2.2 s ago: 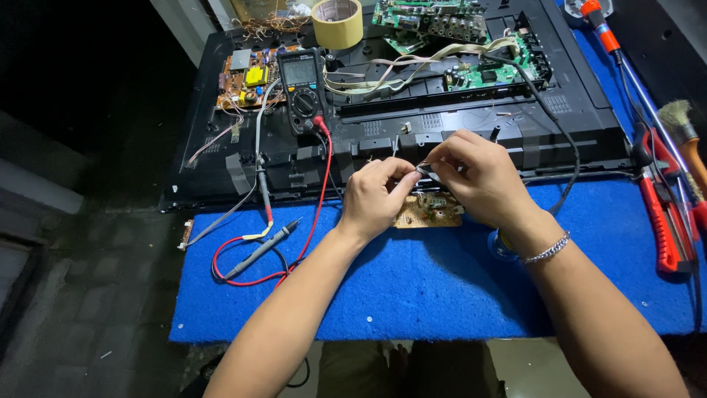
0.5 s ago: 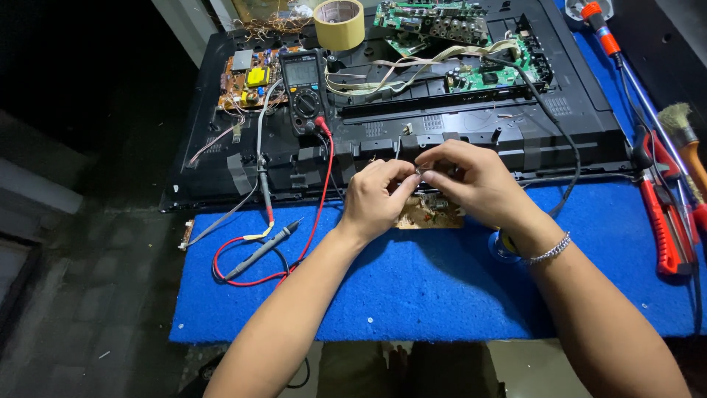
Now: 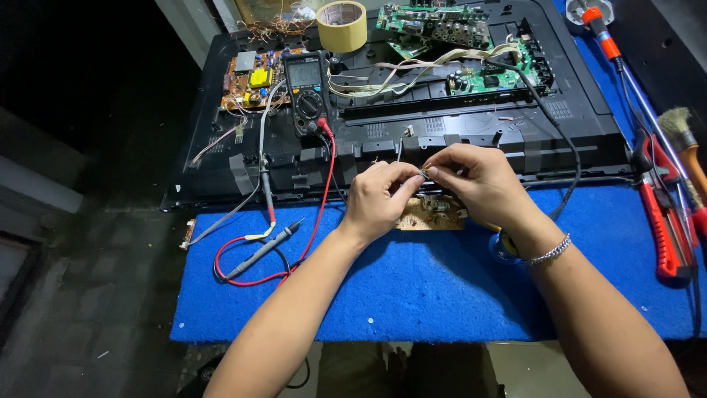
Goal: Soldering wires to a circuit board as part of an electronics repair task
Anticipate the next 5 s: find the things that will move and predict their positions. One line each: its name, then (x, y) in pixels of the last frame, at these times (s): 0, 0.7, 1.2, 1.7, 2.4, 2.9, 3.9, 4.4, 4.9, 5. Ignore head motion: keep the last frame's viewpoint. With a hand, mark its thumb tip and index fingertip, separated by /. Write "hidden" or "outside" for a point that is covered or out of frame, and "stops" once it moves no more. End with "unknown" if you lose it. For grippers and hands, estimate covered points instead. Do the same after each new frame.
right hand: (431, 172)/(425, 169) (439, 164)/(430, 163) (442, 157)/(427, 152) (438, 166)/(420, 162) (427, 170)/(426, 169) (434, 167)/(428, 166) (424, 180)/(424, 180) (425, 185)/(424, 183) (426, 180)/(428, 180) (428, 179)/(429, 179)

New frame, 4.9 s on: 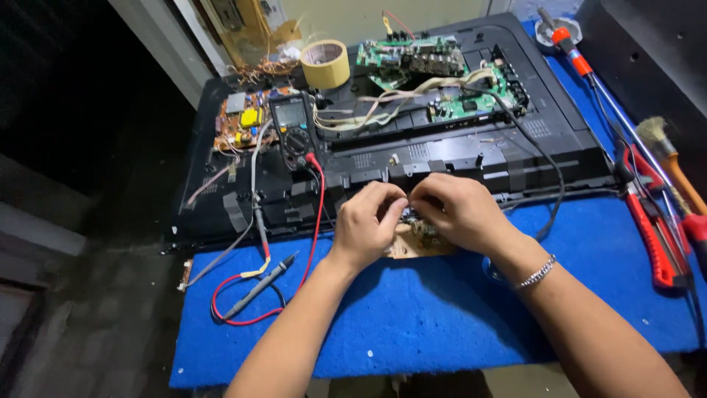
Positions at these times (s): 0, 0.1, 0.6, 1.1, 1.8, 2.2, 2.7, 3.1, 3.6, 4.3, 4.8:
bundle of thin wires: (409, 208) (411, 210) (405, 206) (405, 207) (405, 205) (404, 205) (410, 194) (413, 197) (399, 205) (390, 207) (390, 213)
left hand: (406, 200)/(405, 197) (409, 203)/(405, 197) (396, 192)/(399, 194) (400, 194)/(402, 195) (396, 189)/(395, 197) (396, 189)/(398, 195) (408, 199)/(408, 183) (413, 204)/(412, 186) (394, 191)/(398, 192) (385, 200)/(389, 201) (384, 203)/(382, 200)
right hand: (413, 203)/(414, 203) (415, 201)/(415, 202) (426, 185)/(418, 177) (412, 201)/(414, 200) (420, 193)/(421, 198) (411, 207)/(410, 198) (415, 194)/(418, 198) (417, 191)/(417, 198) (414, 205)/(403, 199) (405, 209)/(406, 206) (396, 206)/(400, 201)

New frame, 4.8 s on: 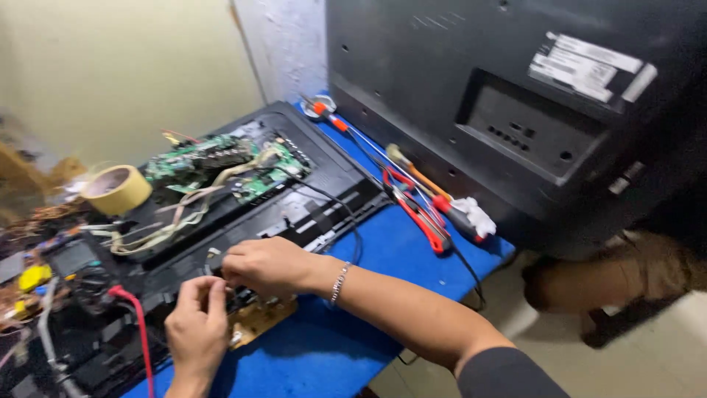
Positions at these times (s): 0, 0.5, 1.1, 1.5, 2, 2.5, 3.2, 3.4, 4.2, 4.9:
right hand: (230, 283)/(232, 277) (236, 278)/(236, 272) (239, 273)/(247, 268) (246, 277)/(257, 277) (236, 274)/(227, 272) (241, 274)/(242, 272) (236, 284)/(229, 280) (238, 280)/(236, 275) (229, 274)/(223, 273) (234, 267)/(247, 267)

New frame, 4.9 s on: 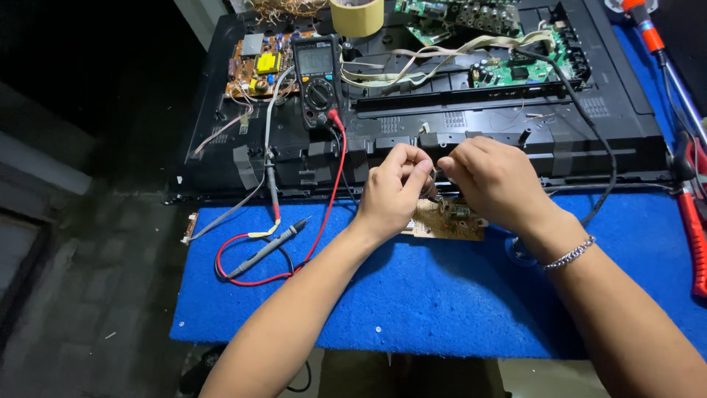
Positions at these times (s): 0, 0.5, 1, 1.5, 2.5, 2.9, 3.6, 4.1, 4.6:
bundle of thin wires: (433, 180) (429, 178) (431, 177) (431, 180) (431, 180) (430, 183) (435, 190) (417, 184) (439, 182)
left hand: (427, 163)/(430, 167) (427, 161)/(429, 164) (426, 163)/(427, 165) (426, 164)/(429, 167) (428, 165)/(429, 166) (426, 167)/(428, 169) (432, 172)/(430, 173) (401, 152)/(407, 149) (447, 171)/(448, 161)
right hand: (446, 159)/(455, 167) (439, 171)/(440, 166) (453, 149)/(465, 169) (439, 175)/(439, 171) (439, 176)/(442, 170) (441, 166)/(452, 175) (528, 119)/(529, 114) (564, 85)/(560, 85) (452, 164)/(444, 153)

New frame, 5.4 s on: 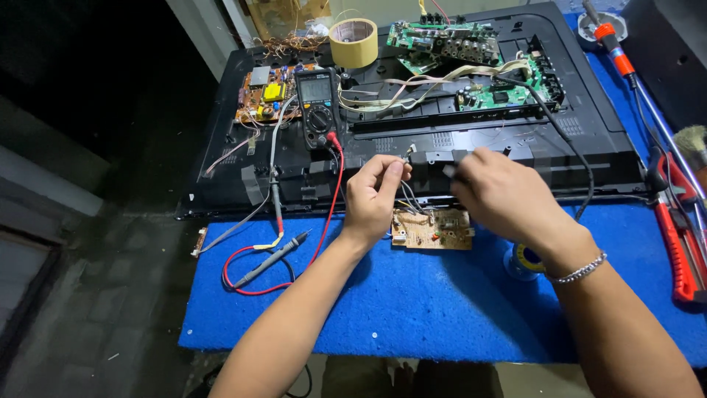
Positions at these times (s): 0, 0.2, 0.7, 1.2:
yellow-handled wire cutters: (458, 179) (469, 170) (478, 187) (474, 160)
left hand: (398, 164)/(409, 168) (411, 169)/(410, 165) (415, 174)/(408, 167) (405, 165)/(403, 159)
right hand: (455, 186)/(462, 182) (466, 154)/(463, 153) (450, 175)/(445, 168) (459, 167)/(469, 148)

